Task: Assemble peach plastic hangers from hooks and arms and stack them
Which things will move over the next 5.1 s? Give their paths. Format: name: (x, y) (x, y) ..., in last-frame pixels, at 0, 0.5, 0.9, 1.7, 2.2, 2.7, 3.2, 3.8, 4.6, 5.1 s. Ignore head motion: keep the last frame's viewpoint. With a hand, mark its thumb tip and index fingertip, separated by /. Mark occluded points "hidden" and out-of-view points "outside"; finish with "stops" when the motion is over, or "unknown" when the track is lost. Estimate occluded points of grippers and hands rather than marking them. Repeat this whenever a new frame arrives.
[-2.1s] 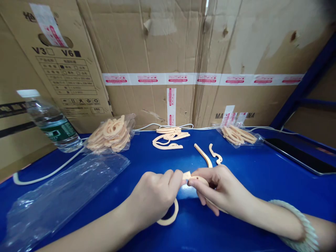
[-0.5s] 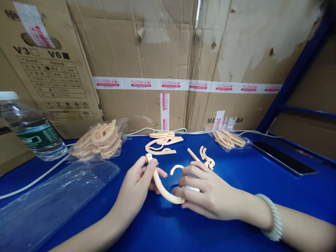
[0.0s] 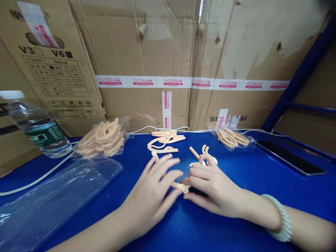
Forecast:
peach hanger arm: (172, 183) (157, 175) (152, 175) (157, 171) (161, 163) (162, 161) (160, 168) stops
peach hanger hook: (195, 166) (195, 168) (193, 172) (185, 161) stops
peach folding hanger: (162, 146) (162, 146) (162, 146) (162, 146) (162, 146) (162, 146) (160, 144) (160, 143) (177, 170) (163, 166)
left hand: (175, 183)/(182, 174) (177, 192)/(177, 198) (171, 199)/(171, 206) (173, 193)/(180, 196) (169, 186)/(171, 193) (167, 179)/(168, 183) (152, 141)/(154, 140) (160, 144)/(157, 141) (178, 176)/(173, 173) (153, 152)/(156, 162)
right hand: (186, 192)/(183, 189) (186, 197)/(187, 196) (183, 204)/(181, 205) (189, 176)/(183, 178) (190, 173)/(183, 176) (209, 154)/(204, 150) (201, 176)/(197, 171) (204, 153)/(201, 156) (190, 179)/(194, 181) (202, 146)/(200, 153)

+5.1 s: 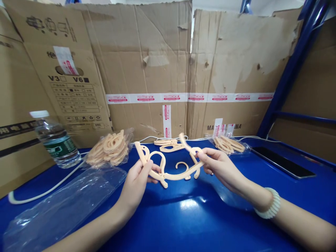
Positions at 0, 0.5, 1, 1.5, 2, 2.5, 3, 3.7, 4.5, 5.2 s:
peach folding hanger: (165, 172) (178, 183) (167, 214) (169, 227) (170, 232) (165, 205) (167, 200) (170, 190) (169, 188) (161, 182)
small peach hanger extension: (187, 146) (204, 153) (202, 175) (214, 202) (223, 228) (209, 154) (212, 164) (212, 164) (212, 164) hidden
peach hanger arm: hidden hidden hidden hidden hidden (175, 199) (177, 195) (176, 179) (197, 168) (205, 164)
peach hanger hook: (159, 157) hidden hidden hidden hidden hidden hidden hidden (178, 175) (171, 171)
left hand: (156, 159)/(158, 168) (176, 183)/(177, 189) (184, 192)/(186, 194) (180, 193)/(177, 210) (182, 194)/(177, 212) (176, 182)/(179, 177) (172, 181)/(178, 170) (181, 188)/(178, 177) (172, 176)/(171, 184) (164, 169)/(164, 181)
right hand: (198, 153)/(197, 159) (190, 171)/(194, 168) (187, 185)/(188, 188) (193, 196)/(186, 201) (194, 204)/(193, 206) (212, 159)/(206, 147) (208, 158)/(203, 151) (185, 218)/(177, 215) (191, 190)/(189, 194) (198, 175)/(193, 179)

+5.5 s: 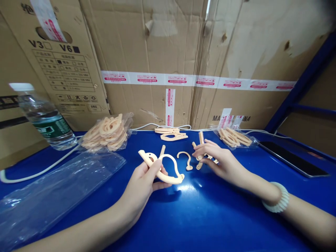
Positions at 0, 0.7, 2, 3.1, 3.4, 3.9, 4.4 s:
peach folding hanger: (161, 170) (162, 172) (169, 165) (167, 192) (153, 192) (161, 185) (161, 185)
small peach hanger extension: hidden hidden (201, 163) (203, 164) (216, 149) (216, 151) (218, 151)
peach hanger hook: (172, 160) (174, 161) (172, 196) (166, 218) (167, 195) (175, 179) (176, 178)
left hand: (163, 159)/(165, 171) (167, 162)/(167, 170) (168, 164)/(176, 153) (177, 177)/(176, 187) (170, 160)/(171, 166) (160, 160)/(163, 161) (159, 159)/(162, 160)
right hand: (202, 158)/(196, 159) (197, 168)/(193, 169) (197, 159)/(193, 156) (202, 165)/(201, 178) (212, 148)/(208, 149) (211, 148)/(210, 148) (215, 152)/(213, 152)

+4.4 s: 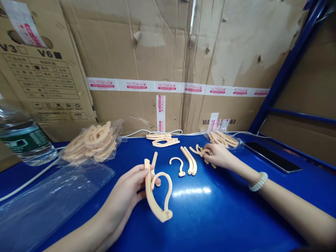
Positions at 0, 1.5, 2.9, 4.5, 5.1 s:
peach folding hanger: (154, 196) (154, 197) (158, 170) hidden (157, 181)
small peach hanger extension: (209, 154) (215, 157) (215, 157) hidden hidden
peach hanger hook: (169, 187) (189, 175) (181, 161) (170, 153) (172, 153)
left hand: (150, 169)/(154, 169) (175, 204)/(170, 213) (157, 187)/(165, 180) (176, 164)/(174, 162) (159, 139)/(157, 136)
right hand: (206, 155)/(205, 155) (179, 213)/(179, 206) (187, 166)/(181, 164) (216, 169)/(203, 149) (209, 167)/(198, 154)

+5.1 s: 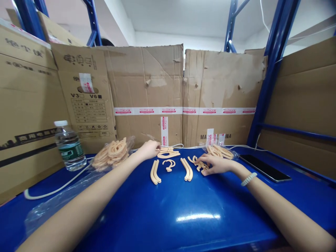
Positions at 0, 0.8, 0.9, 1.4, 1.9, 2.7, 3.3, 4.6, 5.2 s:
peach folding hanger: (164, 149) (165, 150) (165, 149) (168, 158) (169, 180) (164, 180) (159, 202) (159, 198) (161, 197)
small peach hanger extension: hidden hidden hidden hidden hidden (178, 144) (180, 166) (184, 165) (204, 155)
left hand: (162, 151)/(161, 148) (163, 151)/(163, 148) (162, 150)/(162, 147) (167, 167)/(162, 165) (165, 178)/(167, 174) (158, 165)/(157, 169) (174, 187)/(174, 187) (173, 179)/(173, 190) (169, 172)/(172, 175)
right hand: (203, 175)/(195, 164) (197, 157)/(194, 157) (196, 158)/(194, 158) (178, 157)/(176, 156) (173, 173)/(177, 174) (184, 160)/(189, 161) (174, 183)/(180, 181) (185, 167)/(181, 172) (203, 162)/(201, 157)

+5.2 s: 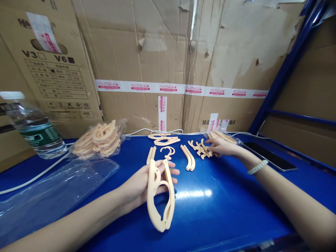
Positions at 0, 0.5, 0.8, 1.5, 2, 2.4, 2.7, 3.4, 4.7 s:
peach folding hanger: (160, 195) (162, 188) (160, 188) (164, 175) (158, 170) (151, 166) (152, 167) (152, 168) (164, 169)
small peach hanger extension: (212, 143) (206, 152) (206, 152) (206, 152) (206, 152) hidden hidden hidden hidden
peach hanger arm: (171, 193) (173, 185) (170, 180) (181, 160) (197, 159) (202, 154) (188, 149) (189, 156) (184, 149)
left hand: (170, 163)/(174, 167) (164, 161)/(173, 158) (164, 163)/(171, 158) (165, 162)/(167, 167) (160, 158)/(163, 170) (150, 158)/(153, 167) (151, 157)/(153, 167) (153, 157)/(153, 165) (165, 167)/(173, 165)
right hand: (206, 150)/(203, 144) (200, 145)/(197, 139) (177, 219)/(168, 205) (174, 184)/(173, 186) (179, 173)/(181, 181) (186, 161)/(185, 161) (187, 160)/(182, 163) (188, 171)/(182, 165) (184, 168)/(176, 159)

